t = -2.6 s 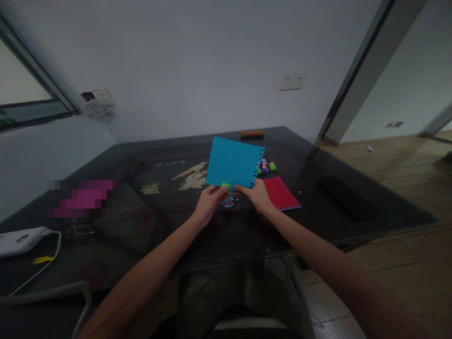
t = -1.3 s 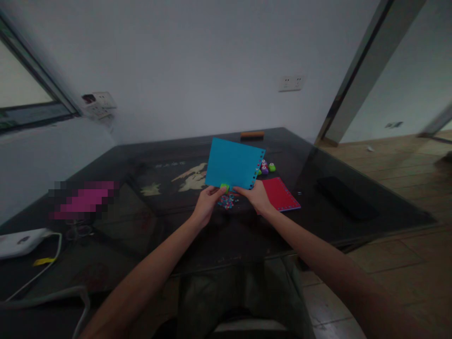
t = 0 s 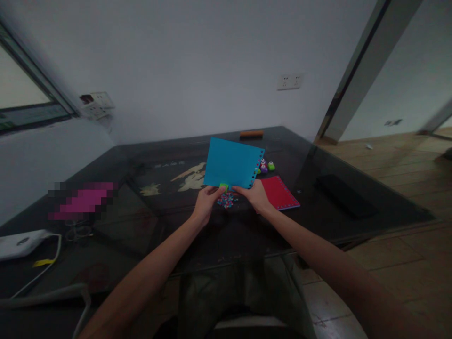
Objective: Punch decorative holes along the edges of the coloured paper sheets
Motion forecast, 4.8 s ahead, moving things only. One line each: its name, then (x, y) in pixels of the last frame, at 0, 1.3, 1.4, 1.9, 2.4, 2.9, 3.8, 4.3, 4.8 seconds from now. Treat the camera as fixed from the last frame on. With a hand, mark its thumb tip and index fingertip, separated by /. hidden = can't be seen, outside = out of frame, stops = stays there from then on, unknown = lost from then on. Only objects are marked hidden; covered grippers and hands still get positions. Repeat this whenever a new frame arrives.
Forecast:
blue paper sheet: (233, 164) (234, 165) (236, 164) (236, 164) (236, 165) (237, 164) (241, 162) (245, 158) (283, 145)
left hand: (226, 188)/(225, 187) (227, 188)/(227, 188) (228, 189)/(228, 187) (230, 194)/(227, 191) (223, 200)/(227, 190) (220, 201)/(225, 189) (215, 184)/(220, 186) (221, 188)/(222, 185) (230, 186)/(229, 181)
right hand: (233, 187)/(234, 181) (234, 185)/(236, 180) (235, 184)/(237, 180) (236, 185)/(237, 179) (235, 185)/(237, 179) (236, 184)/(238, 179) (238, 182)/(241, 177) (244, 176)/(244, 172) (278, 162)/(281, 159)

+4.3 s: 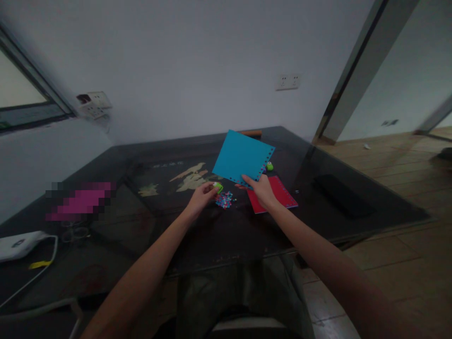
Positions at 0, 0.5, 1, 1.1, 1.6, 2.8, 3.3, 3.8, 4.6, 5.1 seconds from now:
blue paper sheet: (243, 158) (282, 142) (298, 151) (297, 151) (287, 157) (269, 188) (269, 191) (270, 193) (266, 195) (266, 195)
small green craft punch: (218, 186) (225, 185) (232, 168) (233, 167) (237, 168) stops
left hand: (219, 188)/(220, 185) (228, 187)/(228, 181) (235, 171)/(234, 169) (235, 170)/(234, 168) (234, 167)/(234, 163) (246, 197)/(250, 193) (256, 207)/(255, 197) (259, 210)/(261, 203) (262, 219)/(266, 210) (267, 226)/(271, 215)
right hand: (242, 176)/(243, 172) (276, 162)/(279, 159) (286, 170)/(287, 169) (286, 171)/(287, 169) (282, 174)/(283, 170) (282, 182)/(284, 176) (281, 185)/(282, 180) (287, 182)/(286, 178) (284, 184)/(281, 181) unknown

